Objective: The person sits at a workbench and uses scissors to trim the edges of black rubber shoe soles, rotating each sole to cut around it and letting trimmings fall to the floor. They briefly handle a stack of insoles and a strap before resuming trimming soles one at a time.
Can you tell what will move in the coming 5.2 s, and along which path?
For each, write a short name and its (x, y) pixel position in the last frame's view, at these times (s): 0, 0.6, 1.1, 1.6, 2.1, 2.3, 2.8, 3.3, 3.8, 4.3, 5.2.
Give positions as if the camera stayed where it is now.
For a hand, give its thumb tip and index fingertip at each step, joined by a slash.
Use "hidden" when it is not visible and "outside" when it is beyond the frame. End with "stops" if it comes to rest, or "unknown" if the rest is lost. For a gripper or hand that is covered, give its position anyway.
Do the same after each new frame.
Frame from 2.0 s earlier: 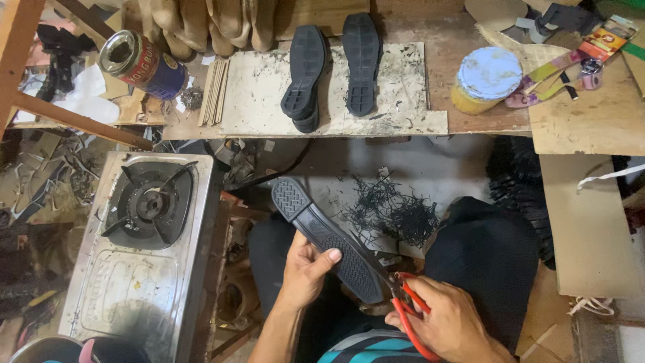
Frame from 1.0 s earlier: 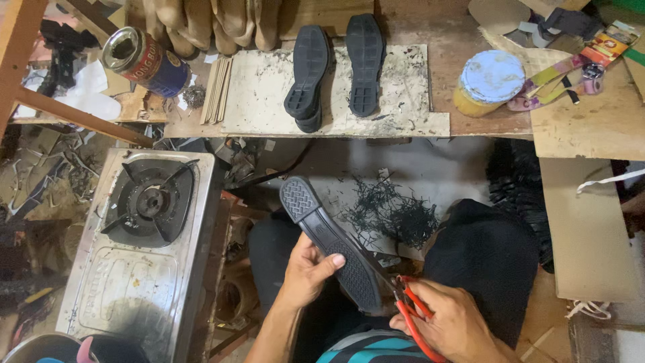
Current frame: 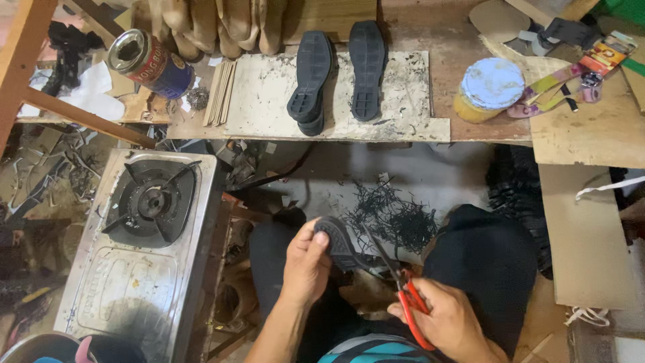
red-handled scissors: (403, 284) (394, 281) (406, 285) (427, 299) (415, 284) (407, 275) (409, 268) (423, 272) (426, 276) (453, 272) (432, 273)
black rubber shoe sole: (341, 248) (356, 257) (356, 256) (346, 261) (349, 288) (349, 287) (346, 281) (333, 287) (333, 298) (345, 198) (313, 71)
left hand: (323, 233)/(331, 219) (345, 249)/(351, 234) (348, 254)/(352, 240) (345, 262)/(356, 244) (305, 217)/(338, 201) (318, 215)/(353, 207) (332, 215)/(371, 216) (337, 222)/(370, 246) (347, 233)/(369, 264) (318, 201)/(302, 173) (319, 100)/(297, 85)
right hand: (390, 309)/(404, 295) (379, 310)/(399, 282) (391, 315)/(406, 284) (423, 330)/(427, 292) (406, 307)/(419, 275) (395, 300)/(416, 276) (400, 292)/(416, 267) (422, 302)/(436, 269) (427, 307)/(440, 270) (446, 289)/(456, 266) (433, 288)/(444, 263)

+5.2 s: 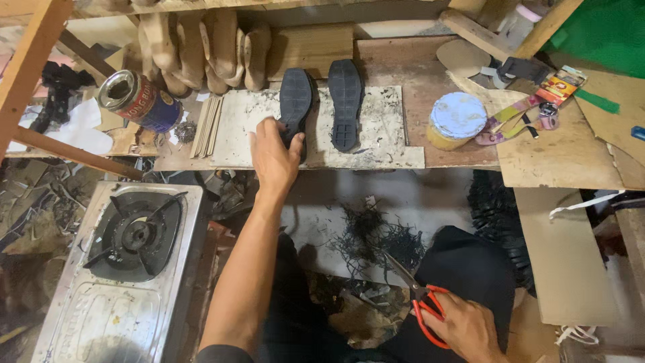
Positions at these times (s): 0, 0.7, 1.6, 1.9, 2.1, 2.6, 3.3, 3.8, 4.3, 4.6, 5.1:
red-handled scissors: (419, 296) (420, 293) (388, 307) (378, 303) (385, 313) (408, 331) (409, 330) (394, 326) (395, 329) (399, 313) (393, 310)
black rubber shoe sole: (345, 104) (346, 100) (295, 249) (302, 259) (291, 255) (285, 249) (304, 255) (311, 250) (317, 254) (332, 260) (329, 267)
left hand: (301, 132)/(279, 120) (356, 117)/(349, 118) (310, 262)/(314, 247) (315, 274)/(323, 261) (312, 275)/(318, 257) (306, 277)/(303, 246) (309, 271)/(313, 250) (322, 281)/(322, 252) (328, 284)/(329, 255) (348, 295)/(348, 266) (316, 261)/(310, 238)
right hand: (420, 313)/(431, 286) (418, 309)/(432, 286) (377, 329)/(386, 291) (362, 326)/(375, 284) (375, 337)/(382, 304) (403, 358)/(405, 328) (405, 357)/(403, 319) (385, 351)/(397, 322) (391, 342)/(392, 327) (386, 342)/(397, 332) (381, 331)/(393, 312)

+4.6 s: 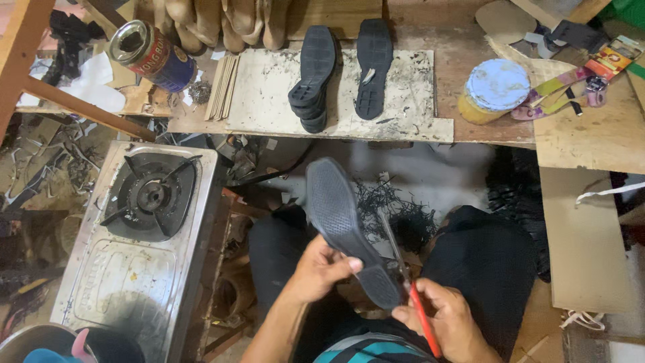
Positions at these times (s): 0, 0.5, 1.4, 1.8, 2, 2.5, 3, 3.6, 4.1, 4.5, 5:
red-handled scissors: (411, 287) (406, 284) (390, 282) (391, 281) (392, 280) (397, 284) (395, 283) (398, 280) (409, 286) (418, 294) (419, 300)
black rubber shoe sole: (348, 232) (344, 239) (352, 249) (352, 246) (351, 248) (351, 251) (353, 253) (356, 259) (353, 266) (337, 252) (339, 258)
left hand: (361, 266)/(363, 238) (331, 232)/(326, 208) (343, 241)/(337, 212) (342, 244)/(337, 215) (343, 245)/(338, 217) (341, 248)/(338, 226) (344, 252)/(341, 230) (347, 258)/(347, 233) (343, 264)/(346, 240) (326, 251)/(333, 231) (329, 259)/(336, 238)
right hand: (396, 314)/(408, 306) (393, 303)/(406, 286) (375, 303)/(395, 269) (377, 303)/(394, 268) (377, 304)/(396, 264) (383, 309)/(404, 274) (380, 308)/(400, 276) (384, 306)/(406, 273) (395, 313)/(407, 274) (410, 322)/(417, 274) (412, 331)/(416, 289)

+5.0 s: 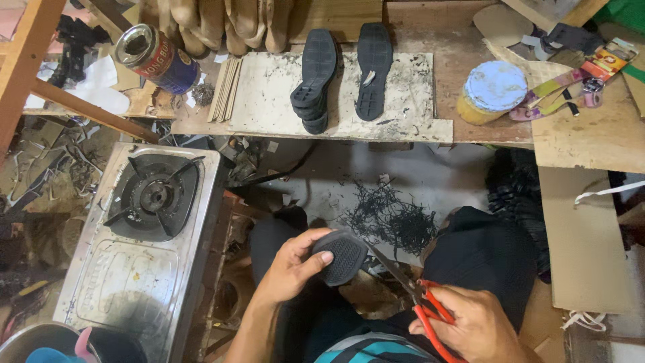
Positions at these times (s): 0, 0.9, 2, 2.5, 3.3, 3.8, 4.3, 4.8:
red-handled scissors: (420, 298) (424, 301) (411, 273) (407, 287) (408, 292) (408, 299) (406, 299) (398, 293)
black rubber shoe sole: (341, 257) (346, 270) (328, 229) (323, 229) (326, 234) (322, 227) (325, 237) (335, 249)
left hand: (330, 258)/(338, 237) (336, 269)/(348, 253) (335, 241)/(332, 218) (324, 240)/(318, 215) (333, 251)/(331, 222) (320, 238)/(316, 209) (331, 246)/(324, 213) (339, 257)/(336, 225)
right hand: (413, 330)/(417, 288) (415, 333)/(420, 293) (396, 296)/(403, 280) (394, 312)/(409, 268) (395, 314)/(407, 283) (395, 320)/(407, 284) (392, 321)/(406, 289) (393, 320)/(401, 281)

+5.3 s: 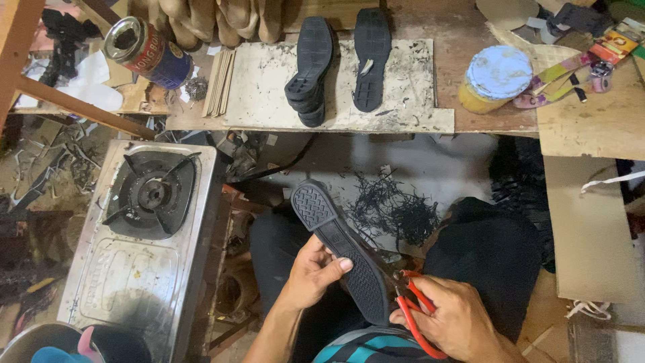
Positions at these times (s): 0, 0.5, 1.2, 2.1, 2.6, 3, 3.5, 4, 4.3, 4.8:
red-handled scissors: (401, 289) (396, 291) (392, 292) (404, 303) (393, 269) (406, 280) (433, 298) (416, 267) (402, 258) (423, 268)
black rubber shoe sole: (343, 251) (345, 253) (346, 264) (360, 257) (360, 255) (353, 257) (346, 259) (335, 265) (350, 275) (332, 284)
left hand: (348, 263)/(348, 235) (339, 248)/(337, 218) (345, 254)/(345, 229) (343, 246)/(349, 226) (350, 252)/(357, 237) (345, 260)/(355, 240) (335, 262)/(348, 235) (309, 218)/(350, 209) (329, 230)/(369, 253) (332, 236)/(360, 263)
right hand: (392, 315)/(402, 285) (387, 312)/(395, 280) (383, 313)/(391, 287) (391, 315)/(408, 308) (379, 295)/(397, 259) (393, 310)/(404, 278) (425, 332)/(432, 298) (405, 295)/(424, 270) (395, 283)/(418, 256) (425, 295)/(431, 261)

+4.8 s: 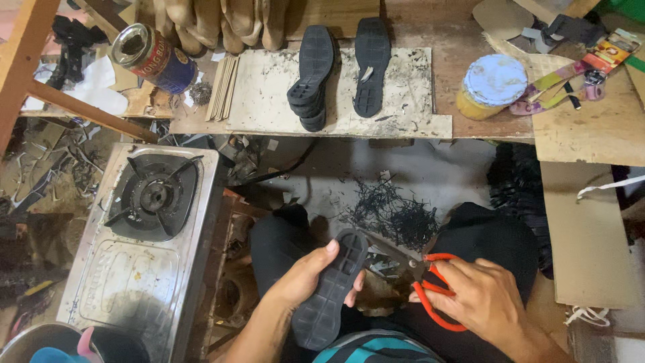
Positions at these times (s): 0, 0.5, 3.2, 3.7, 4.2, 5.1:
black rubber shoe sole: (332, 287) (333, 292) (310, 61) stops
black rubber shoe sole: (371, 67) (371, 67) (371, 67) (371, 67) (371, 67) (396, 150)
left hand: (332, 238)/(359, 265) (333, 238)/(368, 255) unknown
right hand: (423, 297)/(429, 264) (425, 302)/(434, 271) (421, 304)/(413, 284) (430, 302)/(416, 284) (424, 301)/(420, 279) (424, 285)/(440, 262)

